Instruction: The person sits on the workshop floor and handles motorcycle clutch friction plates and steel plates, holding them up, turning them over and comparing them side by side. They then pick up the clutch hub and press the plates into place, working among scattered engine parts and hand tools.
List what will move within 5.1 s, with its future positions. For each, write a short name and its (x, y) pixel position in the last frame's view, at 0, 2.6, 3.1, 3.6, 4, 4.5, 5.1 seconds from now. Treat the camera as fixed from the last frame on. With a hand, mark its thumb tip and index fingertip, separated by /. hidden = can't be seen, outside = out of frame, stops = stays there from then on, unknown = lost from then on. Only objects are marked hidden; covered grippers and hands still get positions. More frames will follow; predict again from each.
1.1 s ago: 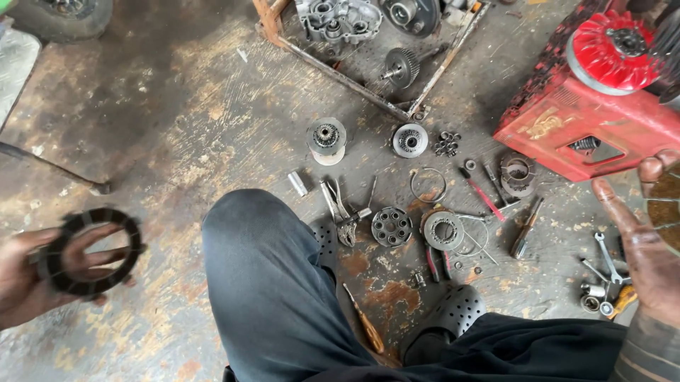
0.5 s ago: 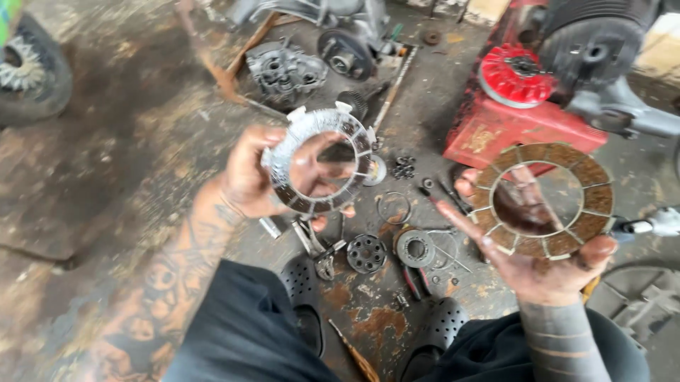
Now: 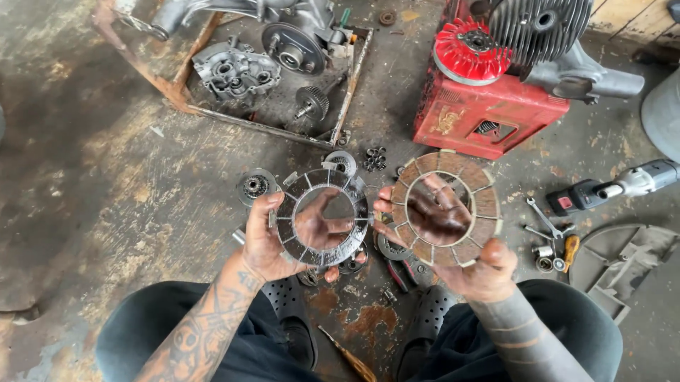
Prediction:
dark worn clutch friction plate: (323, 218) hidden (271, 217) (275, 234) (270, 251) (250, 229) (251, 229)
brown cork clutch friction plate: (444, 209) hidden (376, 224) (280, 234) (274, 252) (253, 229) (253, 229)
left hand: (278, 197)/(344, 189) (187, 221)/(203, 188) (255, 214)/(285, 203) (258, 243)/(287, 232) (252, 270)/(264, 265) (229, 225)/(276, 220) (229, 226)/(276, 224)

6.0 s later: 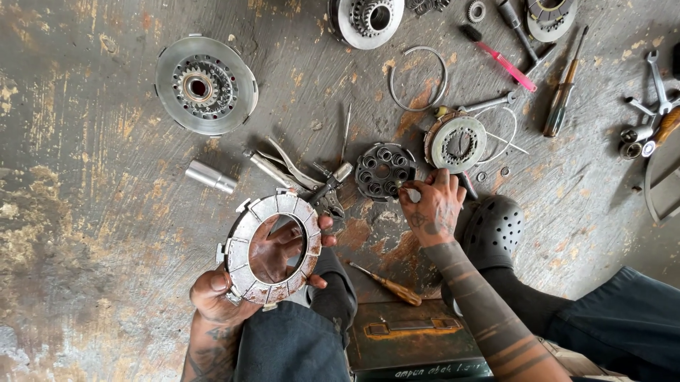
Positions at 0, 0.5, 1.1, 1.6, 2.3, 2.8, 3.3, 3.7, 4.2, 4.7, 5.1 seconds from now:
dark worn clutch friction plate: (270, 249) (273, 250) (263, 246) (259, 246) (259, 246) (261, 246) (262, 250) (184, 255) hidden (617, 381) outside
brown cork clutch friction plate: (274, 247) (277, 247) (267, 244) (263, 245) (262, 245) (265, 245) (266, 250) (190, 253) hidden (631, 379) (631, 381)
left hand: (231, 279)/(303, 206) (234, 281)/(289, 219) (224, 275)/(298, 203) (222, 280)/(289, 197) (218, 284)/(287, 201) (221, 278)/(287, 201) (223, 284)/(281, 209) (145, 255)/(224, 203) unknown
right hand: (402, 191)/(409, 186) (403, 189)/(410, 184) (420, 208)/(429, 206) (433, 256)/(437, 242) (436, 295)/(435, 286) (432, 338)/(423, 316) (435, 335)/(427, 316) (485, 292)/(481, 274) outside outside outside

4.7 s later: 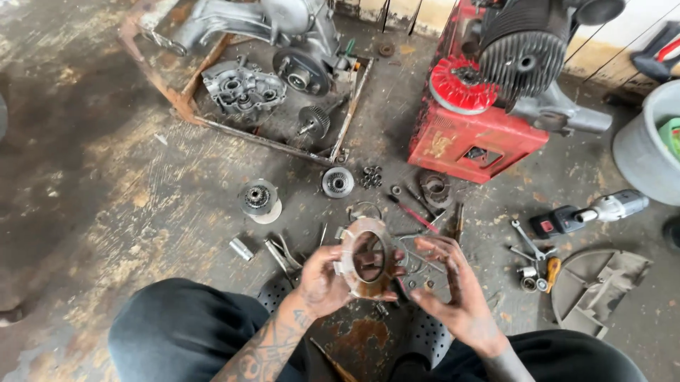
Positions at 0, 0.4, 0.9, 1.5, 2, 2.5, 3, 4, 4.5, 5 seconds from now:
dark worn clutch friction plate: (364, 258) (377, 277) (374, 276) (358, 266) (375, 269) (382, 280) (377, 284) stops
brown cork clutch friction plate: (370, 258) (383, 276) (396, 278) (459, 255) (402, 268) (388, 278) (381, 283) stops
left hand: (344, 249)/(390, 237) (364, 282)/(389, 246) (350, 271)/(383, 259) (331, 257)/(371, 241) (349, 273)/(381, 253) (365, 291)/(389, 252) (359, 297)/(387, 254) (356, 296)/(386, 259) stops
right hand: (416, 299)/(416, 246) (379, 325)/(395, 237) (391, 332)/(416, 230) (512, 271)/(440, 222) (388, 316)/(417, 229) (381, 326)/(399, 239) (376, 336)/(394, 246) (372, 336)/(391, 250) stops

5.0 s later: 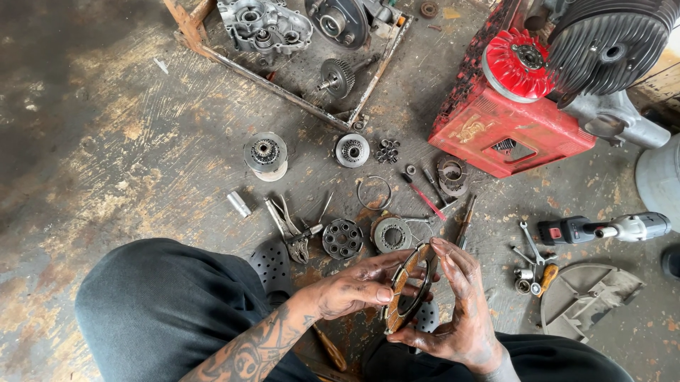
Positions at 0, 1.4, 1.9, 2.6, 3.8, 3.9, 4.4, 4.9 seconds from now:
dark worn clutch friction plate: (407, 289) (414, 280) (416, 283) (416, 285) (418, 287) (419, 287) (404, 284) (395, 277)
brown cork clutch friction plate: (411, 289) (423, 280) (424, 284) (424, 286) (425, 288) (426, 287) (429, 300) (494, 296)
left hand: (383, 296)/(418, 258) (406, 323)/(421, 245) (399, 323)/(424, 250) (400, 331)/(425, 249) (397, 333)/(426, 252) (397, 332)/(426, 253) (383, 314)/(422, 249) (364, 264)/(417, 257)
right hand: (390, 335)/(440, 257) (400, 318)/(458, 271) (404, 323)/(459, 278) (405, 318)/(460, 280) (410, 320)/(461, 289) (407, 322)/(463, 288) (426, 327)/(460, 263) (528, 250)/(485, 238)

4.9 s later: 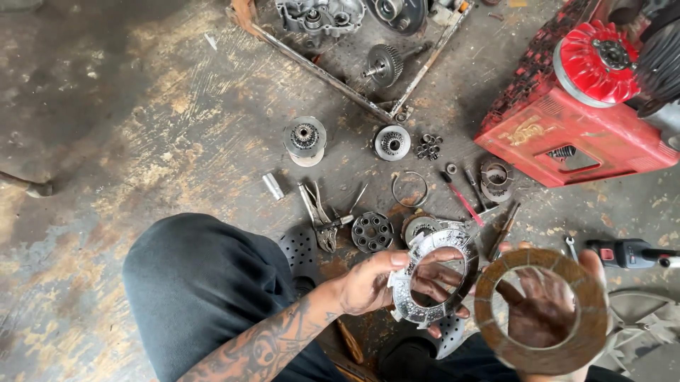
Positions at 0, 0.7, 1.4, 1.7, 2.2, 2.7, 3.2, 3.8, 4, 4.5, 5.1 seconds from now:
dark worn clutch friction plate: (436, 276) (428, 267) (426, 254) (424, 251) (425, 253) (425, 253) (426, 254) (435, 265) (437, 267) (440, 268) (442, 269)
brown cork clutch friction plate: (541, 311) (568, 292) (564, 282) (572, 288) (573, 291) (570, 290) (568, 288) (563, 285) stops
left hand: (405, 259)/(459, 258) (392, 228)/(465, 257) (387, 231)/(454, 243) (384, 225)/(452, 237) (384, 227)/(450, 239) (384, 231)/(450, 238) (388, 236)/(452, 239) (401, 252)/(458, 248) (402, 252)/(458, 249) (411, 259)/(460, 252) (413, 261)/(461, 253)
right hand: (589, 267)/(539, 248) (651, 337)/(546, 255) (641, 309)/(541, 253) (652, 319)/(541, 251) (663, 332)/(545, 261) (655, 332)/(548, 259) (651, 327)/(550, 260) (639, 324)/(548, 258) (637, 324)/(549, 257) (637, 344)/(546, 254) (633, 347)/(545, 254)

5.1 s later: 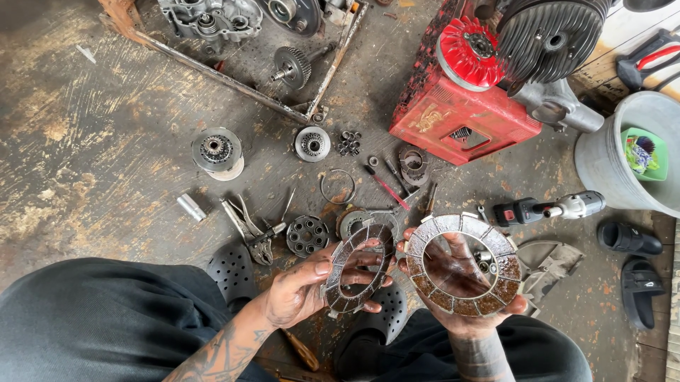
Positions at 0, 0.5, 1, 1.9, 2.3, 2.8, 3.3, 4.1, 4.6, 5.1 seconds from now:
dark worn clutch friction plate: (360, 267) (361, 269) (360, 268) (360, 268) (362, 268) (360, 257) (301, 208) (245, 169) (209, 136) (260, 215)
brown cork clutch friction plate: (462, 265) (459, 266) (457, 265) (461, 266) (463, 266) (468, 267) (471, 252) (484, 233) (464, 225) (426, 231)
left hand: (331, 266)/(377, 248) (332, 267)/(376, 248) (330, 268)/(376, 243) (332, 265)/(373, 243) (332, 265)/(376, 245) (363, 304)/(363, 215) (317, 242)/(310, 171) (213, 164)/(249, 137) (186, 130)/(221, 112) (246, 205)/(273, 208)
right hand: (519, 304)/(447, 235) (511, 310)/(445, 235) (515, 310)/(449, 239) (517, 301)/(452, 235) (525, 302)/(458, 237) (520, 304)/(449, 240) (528, 283)/(453, 227) (526, 244)/(475, 222) (489, 231)/(463, 216) (439, 236)/(433, 221)

